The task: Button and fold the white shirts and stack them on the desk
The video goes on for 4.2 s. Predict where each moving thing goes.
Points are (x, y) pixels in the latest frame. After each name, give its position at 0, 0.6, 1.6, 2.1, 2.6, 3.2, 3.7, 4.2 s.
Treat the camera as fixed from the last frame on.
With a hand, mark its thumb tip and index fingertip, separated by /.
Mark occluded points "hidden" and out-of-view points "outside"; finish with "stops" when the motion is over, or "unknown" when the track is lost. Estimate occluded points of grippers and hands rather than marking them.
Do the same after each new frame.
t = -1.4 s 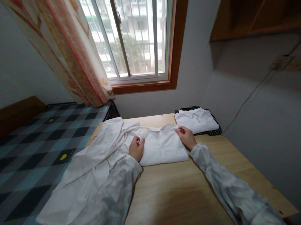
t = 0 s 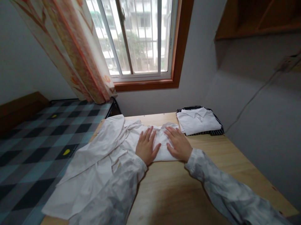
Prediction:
white collared shirt: (163, 144) (165, 144) (165, 146) (162, 149) (163, 155) (175, 125) (196, 116) (196, 117)
left hand: (158, 143)/(156, 132) (159, 147)/(154, 136) (157, 133)/(150, 128) (147, 139)/(141, 135) (150, 135)/(149, 135) (149, 136)/(147, 136) (151, 138)/(149, 138) (152, 139)/(152, 141)
right hand: (168, 143)/(163, 133) (178, 148)/(175, 137) (177, 146)/(178, 135) (175, 141)/(177, 134) (176, 144)/(178, 138) (190, 115)/(188, 112) (207, 112)/(213, 107) (191, 123)/(193, 115)

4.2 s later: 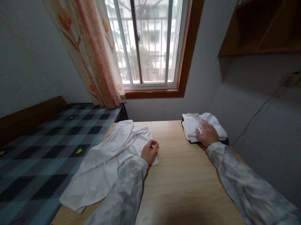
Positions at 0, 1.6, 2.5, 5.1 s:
white long-sleeved shirt: (111, 161) (135, 166) (147, 168) (155, 175)
right hand: (197, 130)/(198, 123) (199, 131)/(200, 131) (194, 139)/(189, 137) (226, 130)/(229, 127)

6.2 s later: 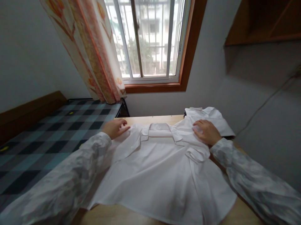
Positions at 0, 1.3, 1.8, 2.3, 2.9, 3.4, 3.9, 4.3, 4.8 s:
white long-sleeved shirt: (159, 169) (161, 159) (161, 156) stops
left hand: (130, 128)/(126, 127) (156, 125)/(153, 122) (155, 130)/(156, 126) (156, 130)/(157, 131) (153, 133)/(153, 132) (158, 128)/(157, 130) unknown
right hand: (194, 129)/(194, 127) (165, 118)/(168, 122) (165, 128)/(164, 121) (167, 127)/(162, 121) (164, 126)/(164, 127) (161, 127)/(161, 128) stops

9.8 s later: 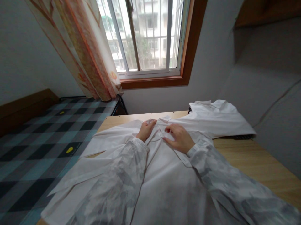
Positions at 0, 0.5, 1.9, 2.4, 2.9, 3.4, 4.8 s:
left hand: (157, 120)/(156, 124) (157, 108)/(157, 112) (162, 133)/(160, 134) (161, 134)/(161, 133) (162, 133)/(161, 132) (161, 131)/(162, 132) (163, 134)/(162, 134)
right hand: (165, 137)/(166, 133) (169, 128)/(169, 129) (162, 132)/(164, 133) stops

